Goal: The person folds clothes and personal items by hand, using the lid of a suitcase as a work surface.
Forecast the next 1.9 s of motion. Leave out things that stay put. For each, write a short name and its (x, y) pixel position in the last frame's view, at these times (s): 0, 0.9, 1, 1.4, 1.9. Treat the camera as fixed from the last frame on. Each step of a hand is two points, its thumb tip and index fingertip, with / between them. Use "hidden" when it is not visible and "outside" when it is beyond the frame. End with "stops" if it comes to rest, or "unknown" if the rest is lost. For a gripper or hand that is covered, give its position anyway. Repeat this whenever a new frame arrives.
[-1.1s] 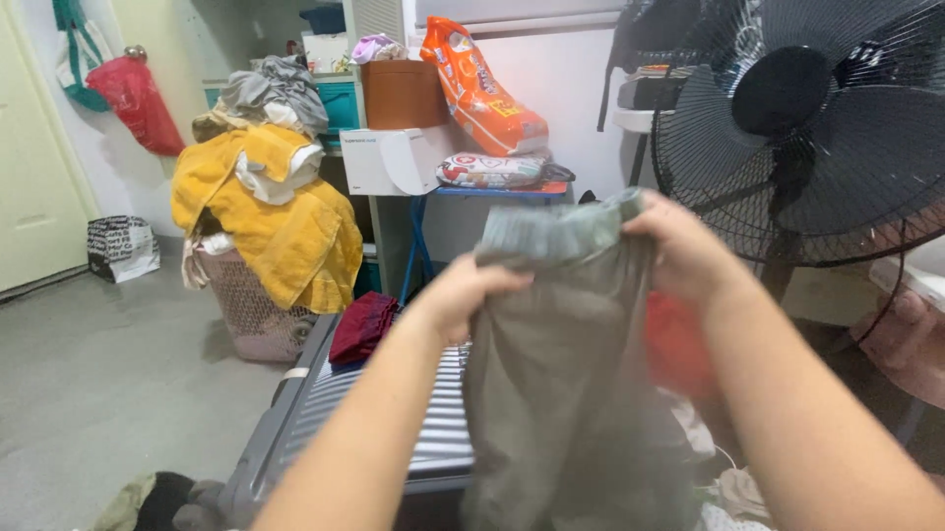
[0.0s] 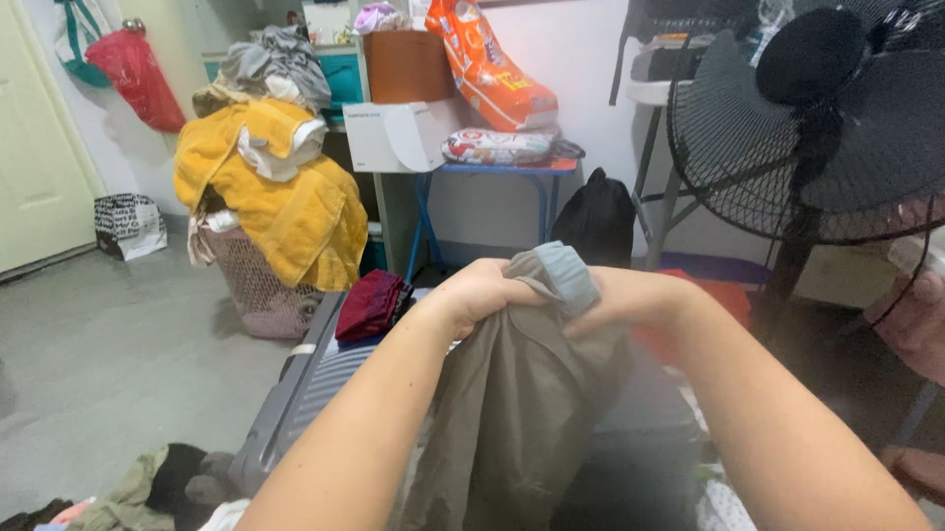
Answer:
olive-gray pants with light blue waistband: (514, 398) (583, 393) (586, 397) (583, 379) (594, 358)
left hand: (545, 293)/(550, 285) (441, 473)/(473, 472) (435, 464)/(469, 455) (435, 423)/(446, 373) (459, 361)/(447, 347)
right hand: (583, 335)/(543, 287) (626, 279)/(604, 257) (647, 277)/(623, 253) (693, 250)/(676, 223) (717, 212)/(714, 189)

